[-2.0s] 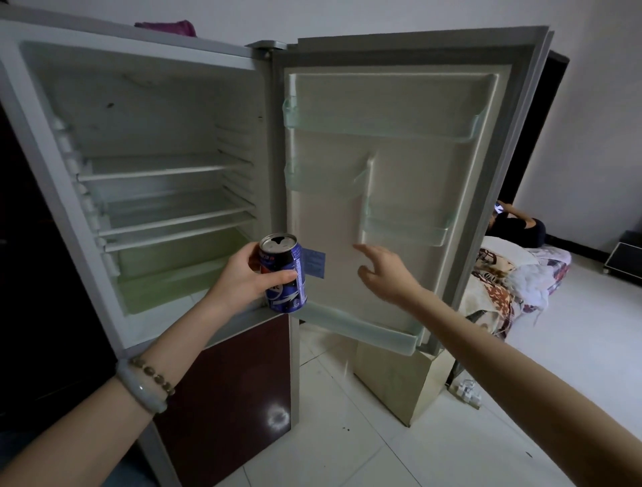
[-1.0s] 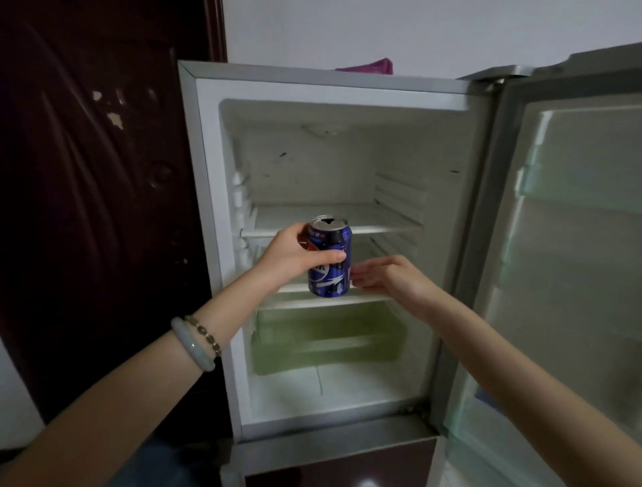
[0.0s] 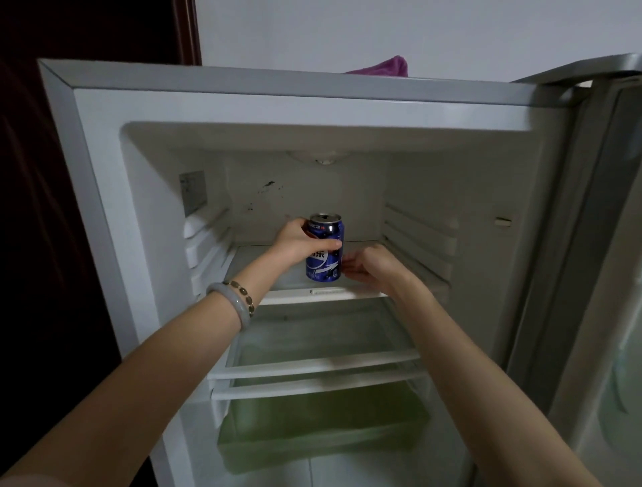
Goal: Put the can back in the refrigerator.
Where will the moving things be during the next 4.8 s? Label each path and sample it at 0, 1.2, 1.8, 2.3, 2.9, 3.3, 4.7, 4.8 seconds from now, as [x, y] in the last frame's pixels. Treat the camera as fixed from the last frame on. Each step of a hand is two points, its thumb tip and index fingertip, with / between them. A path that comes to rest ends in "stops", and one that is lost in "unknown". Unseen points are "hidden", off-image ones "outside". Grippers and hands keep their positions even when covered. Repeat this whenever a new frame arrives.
left hand: [344, 247]/[330, 232] [301, 328]/[285, 254] outside unknown
right hand: [358, 269]/[339, 264] [369, 316]/[369, 270] outside unknown

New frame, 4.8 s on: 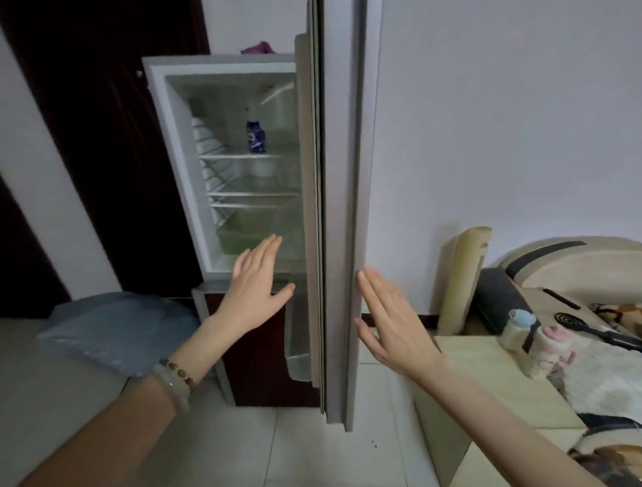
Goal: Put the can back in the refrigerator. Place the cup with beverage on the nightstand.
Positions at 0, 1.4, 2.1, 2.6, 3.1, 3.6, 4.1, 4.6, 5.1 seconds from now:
upper refrigerator door: [336, 206] [183, 151] [192, 142] [189, 149] [180, 165] [180, 165] [180, 165] hidden hidden
left hand: [293, 280]/[278, 233] [136, 212]/[133, 206] [157, 190]/[157, 183] [162, 189]/[163, 181] [157, 213]/[155, 186] [160, 275]/[174, 244] [69, 417]/[82, 384] outside unknown
right hand: [355, 314]/[360, 271] [183, 240]/[156, 216] [185, 211]/[171, 192] [186, 208]/[176, 190] [175, 229]/[183, 209] [152, 282]/[169, 263] [10, 460]/[13, 455] unknown

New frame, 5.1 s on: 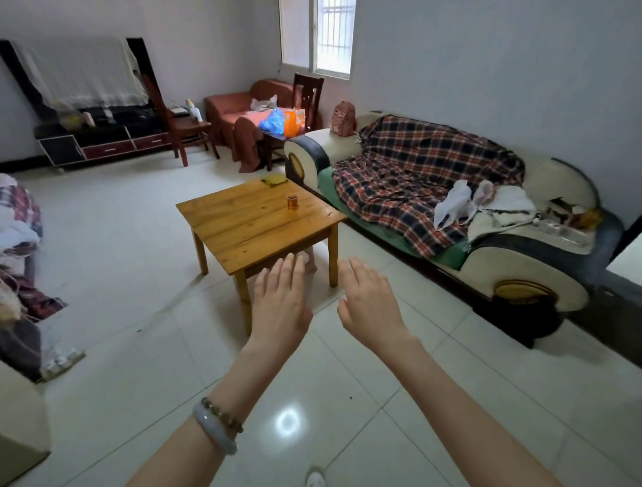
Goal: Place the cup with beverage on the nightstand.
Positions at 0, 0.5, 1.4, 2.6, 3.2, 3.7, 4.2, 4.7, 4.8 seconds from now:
clear cup of amber beverage: [292, 203] [292, 203] [292, 203] [292, 203] [292, 202] [283, 178] [250, 171] [199, 207] [184, 215]
left hand: [301, 306]/[298, 262] [336, 219]/[330, 187] [327, 161]/[317, 141] [298, 195]/[282, 192] [299, 197]/[288, 195] [292, 172]/[279, 169] [263, 163]/[246, 162] [216, 194]/[192, 198] [202, 201]/[176, 206]
right hand: [343, 302]/[342, 262] [358, 209]/[357, 184] [340, 151]/[336, 138] [301, 187]/[296, 181] [301, 196]/[294, 193] [294, 171]/[285, 169] [266, 161]/[252, 160] [222, 188]/[199, 194] [208, 199]/[184, 201]

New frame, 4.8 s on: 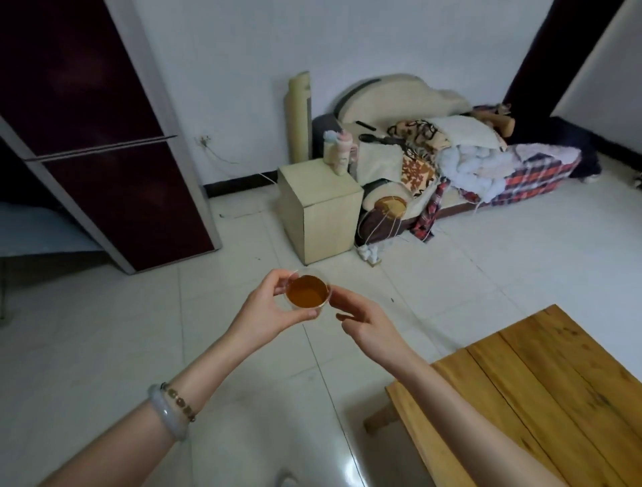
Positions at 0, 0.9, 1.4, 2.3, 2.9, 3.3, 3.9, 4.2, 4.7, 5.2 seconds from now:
clear cup of amber beverage: [307, 292] [202, 143] [193, 104] [259, 81] [300, 102] [310, 139] [318, 169] [316, 171] [314, 160] [314, 160]
left hand: [319, 314]/[301, 276] [213, 157]/[198, 139] [201, 116]/[192, 101] [259, 88]/[263, 80] [295, 109]/[304, 100] [305, 143]/[315, 136] [313, 172]/[322, 168] [312, 173]/[321, 169] [302, 150]/[319, 145] [320, 98]/[338, 87]
right hand: [346, 326]/[323, 286] [230, 159]/[212, 142] [213, 117]/[198, 98] [263, 95]/[260, 74] [299, 116]/[305, 108] [306, 148]/[314, 142] [314, 176]/[320, 171] [313, 177]/[319, 173] [311, 158]/[319, 162] [320, 107]/[332, 109]

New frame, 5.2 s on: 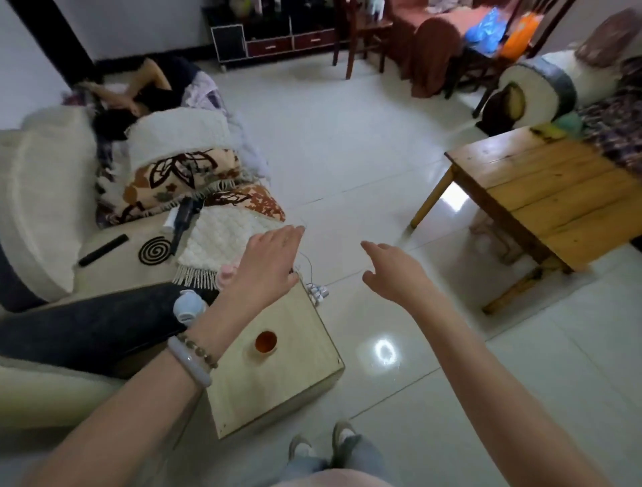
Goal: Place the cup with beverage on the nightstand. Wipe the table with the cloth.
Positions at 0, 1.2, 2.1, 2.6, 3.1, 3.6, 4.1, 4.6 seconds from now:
left hand: [301, 272]/[303, 221] outside outside outside outside outside outside/[632, 109] [589, 143]/[568, 134]
right hand: [369, 269]/[365, 246] outside outside outside outside outside outside [578, 130]/[567, 125]

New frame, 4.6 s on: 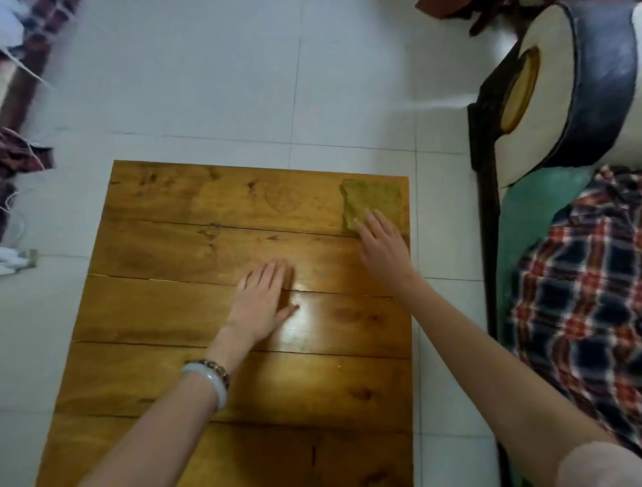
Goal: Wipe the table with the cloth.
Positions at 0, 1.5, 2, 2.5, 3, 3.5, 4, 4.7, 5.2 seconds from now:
olive-green cloth: [372, 206] [349, 342] [293, 409] [270, 331] [269, 409] [212, 351] [219, 394] [239, 402] [286, 408]
left hand: [300, 300]/[285, 254] [266, 389]/[248, 356] [242, 450]/[217, 406] [228, 445]/[187, 402] [229, 463]/[187, 415] [223, 471]/[171, 424] [222, 479]/[168, 425] [228, 474]/[163, 430] [228, 473]/[170, 424]
right hand: [362, 248]/[359, 222] [328, 354]/[323, 327] [267, 439]/[261, 406] [244, 349]/[248, 317] [249, 440]/[238, 410] [188, 367]/[186, 337] [193, 414]/[189, 381] [215, 429]/[209, 395] [263, 431]/[259, 397]

